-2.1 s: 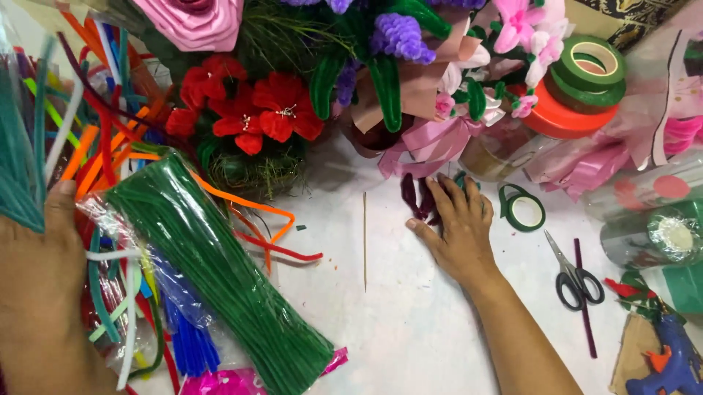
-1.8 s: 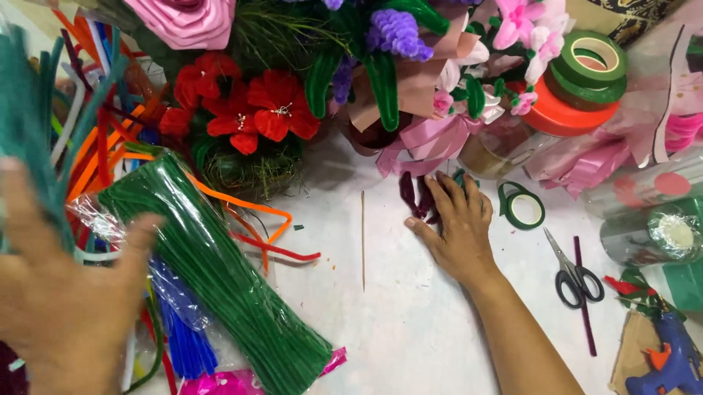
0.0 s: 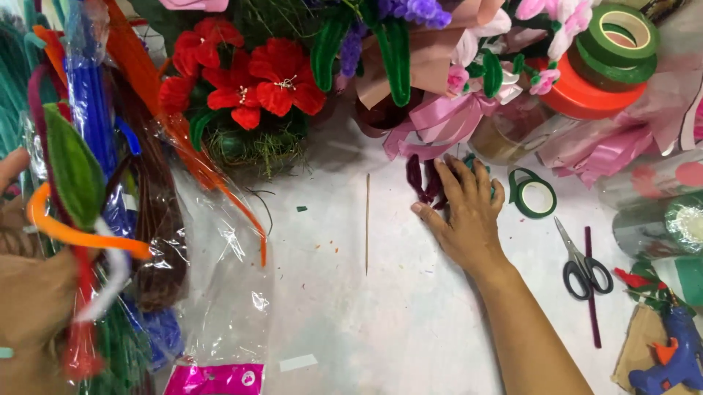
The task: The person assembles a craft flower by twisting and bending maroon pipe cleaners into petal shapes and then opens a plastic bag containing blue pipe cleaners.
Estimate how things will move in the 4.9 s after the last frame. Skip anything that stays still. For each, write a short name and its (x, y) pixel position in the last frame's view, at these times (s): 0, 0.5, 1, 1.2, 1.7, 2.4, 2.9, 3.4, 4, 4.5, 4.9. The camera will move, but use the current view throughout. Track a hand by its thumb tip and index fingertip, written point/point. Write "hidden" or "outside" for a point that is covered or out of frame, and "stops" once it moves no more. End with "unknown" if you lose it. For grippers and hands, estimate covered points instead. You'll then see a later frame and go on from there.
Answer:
bag of green pipe cleaners: hidden hidden (20, 358) (95, 327) (85, 329) (167, 324) (169, 278) (190, 239) (220, 244) stops
bag of blue pipe cleaners: hidden hidden (35, 176) (94, 211) (89, 226) (161, 200) (242, 200) (362, 235) (364, 235) (352, 249) (333, 228)
bag of brown pipe cleaners: hidden hidden (88, 214) (165, 220) (201, 208) (220, 222) (237, 235) (237, 235) (237, 235) (237, 235) hidden
bag of orange pipe cleaners: hidden hidden (196, 154) (169, 125) hidden hidden hidden hidden hidden hidden hidden
bent orange pipe cleaner: hidden hidden hidden outside (21, 326) (100, 277) (181, 244) (213, 214) (213, 214) (213, 214) hidden
right hand: (415, 206)/(436, 162) (411, 207)/(444, 155) (240, 306)/(222, 274) (137, 248)/(197, 177) (216, 237)/(215, 181) (192, 255)/(204, 234) (309, 242)/(311, 233) (450, 279)/(440, 272) (460, 278)/(450, 275) (429, 295)/(422, 287) (524, 227)/(497, 215)

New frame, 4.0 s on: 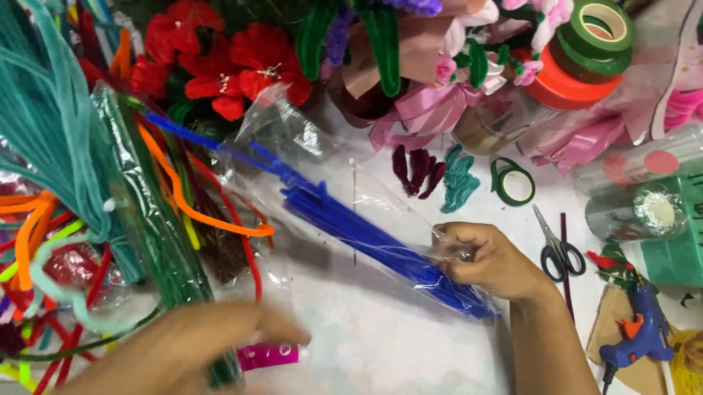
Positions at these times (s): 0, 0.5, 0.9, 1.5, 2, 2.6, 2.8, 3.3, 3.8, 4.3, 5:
bag of blue pipe cleaners: (351, 228) (342, 243) (322, 222) (295, 217) (266, 217) (266, 216) (263, 215) (263, 215) (264, 215) (265, 213) (281, 214)
left hand: outside/(296, 336) (361, 237)/(365, 235) (327, 210)/(331, 202) (337, 212)/(331, 198) (344, 223)/(339, 211) (341, 224)/(337, 212) (338, 224)/(330, 210) (337, 224)/(326, 212) (336, 224)/(327, 209) (337, 222)/(328, 209) (347, 236)/(347, 235)
right hand: (447, 268)/(438, 266) (417, 286)/(410, 278) (508, 217)/(482, 205) (436, 258)/(425, 243) (428, 255)/(431, 228) (436, 247)/(437, 243) (434, 248)/(433, 244) (434, 252)/(428, 238) (433, 250)/(438, 240) (433, 251)/(427, 233) (426, 262)/(423, 268)

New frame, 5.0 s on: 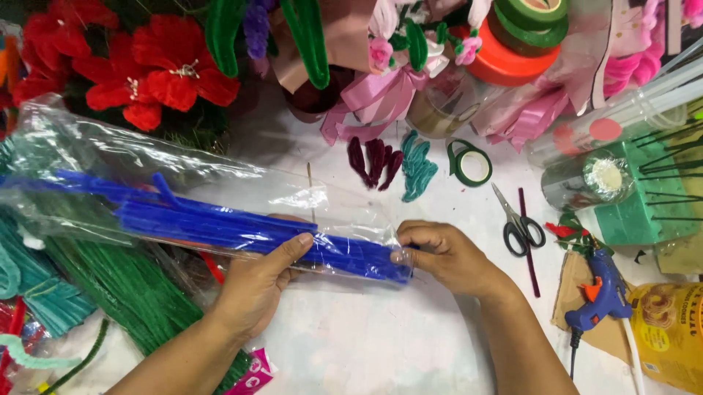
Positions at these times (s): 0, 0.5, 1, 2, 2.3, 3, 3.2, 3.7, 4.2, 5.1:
bag of blue pipe cleaners: (231, 227) (251, 232) (251, 235) (249, 232) (243, 231) (238, 226) (262, 216) (205, 309) (204, 305) (199, 309)
left hand: (307, 240)/(308, 239) (315, 254)/(313, 242) (319, 254)/(315, 240) (307, 248)/(295, 236) (303, 243)/(289, 234) (295, 234)/(286, 219) (341, 287)/(339, 273) (353, 299)/(345, 253) (332, 293)/(322, 279) (319, 270)/(334, 242)
right hand: (391, 257)/(388, 264) (397, 273)/(399, 274) (392, 267)/(377, 256) (411, 261)/(399, 253) (431, 262)/(418, 251) (410, 254)/(396, 227) (441, 228)/(428, 209) (410, 252)/(386, 251) (431, 247)/(429, 215) (408, 271)/(393, 259)

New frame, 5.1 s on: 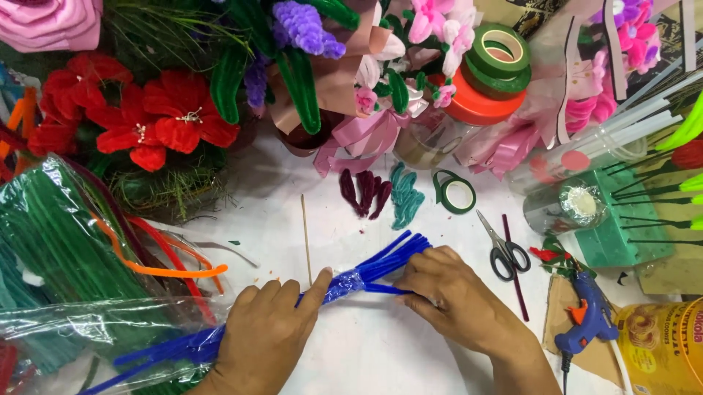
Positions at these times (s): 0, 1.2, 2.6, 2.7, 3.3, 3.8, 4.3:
left hand: (312, 300)/(326, 271) (293, 294)/(331, 272) (297, 291)/(333, 269) (297, 291)/(333, 268) (298, 290)/(334, 269) (293, 291)/(330, 267) (289, 281)/(317, 261)
right hand: (397, 299)/(383, 287) (391, 279)/(394, 275) (397, 277)/(401, 273) (393, 282)/(401, 272) (383, 278)/(392, 266) (384, 275)/(389, 273) (357, 292)/(365, 277)

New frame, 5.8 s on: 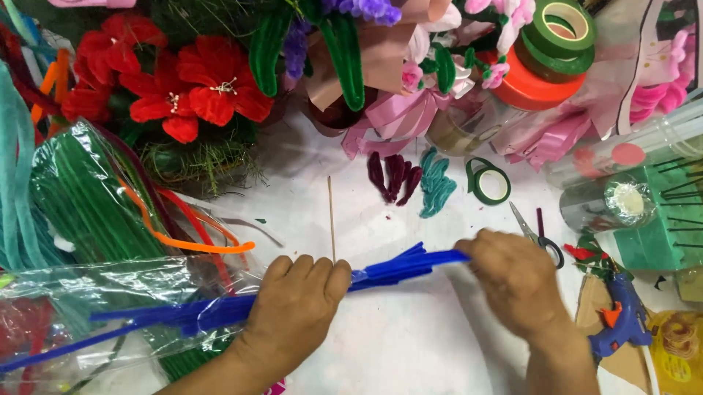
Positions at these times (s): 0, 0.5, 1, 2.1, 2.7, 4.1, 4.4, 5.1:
bag of green pipe cleaners: (115, 236) (115, 236) (115, 236) (115, 236) (115, 236) (115, 236) (115, 236) (99, 299)
bag of blue pipe cleaners: (198, 313) (199, 313) (202, 315) (231, 272) outside outside outside outside
small bunch of blue pipe cleaners: (434, 260) (454, 201) (442, 207) stops
left hand: (319, 277)/(336, 274) (350, 306)/(333, 259) (337, 287)/(359, 277) (393, 383)/(361, 377) (191, 387)/(173, 332) outside unknown
right hand: (463, 252)/(458, 248) (515, 234)/(514, 242) (418, 311)/(416, 225) (429, 300)/(413, 279) (401, 359)/(374, 306) (383, 325)/(367, 303) (382, 323)/(365, 302) (386, 321)/(369, 298)

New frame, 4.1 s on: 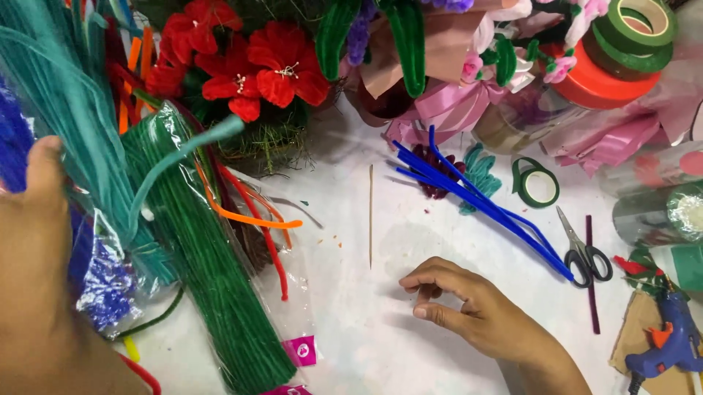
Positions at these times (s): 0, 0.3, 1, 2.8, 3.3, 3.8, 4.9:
bag of green pipe cleaners: (209, 252) (209, 252) (165, 254) hidden hidden hidden hidden
bag of blue pipe cleaners: (71, 230) (70, 222) (62, 177) (62, 177) hidden hidden hidden
small bunch of blue pipe cleaners: (483, 204) (483, 204) (483, 204) (483, 204) (483, 204) (483, 204) (475, 192)
right hand: (416, 313)/(401, 290) (415, 311)/(399, 289) (419, 309)/(403, 286) (414, 293)/(403, 277) (417, 291)/(409, 276) (420, 285)/(411, 271) (480, 227)/(484, 211)

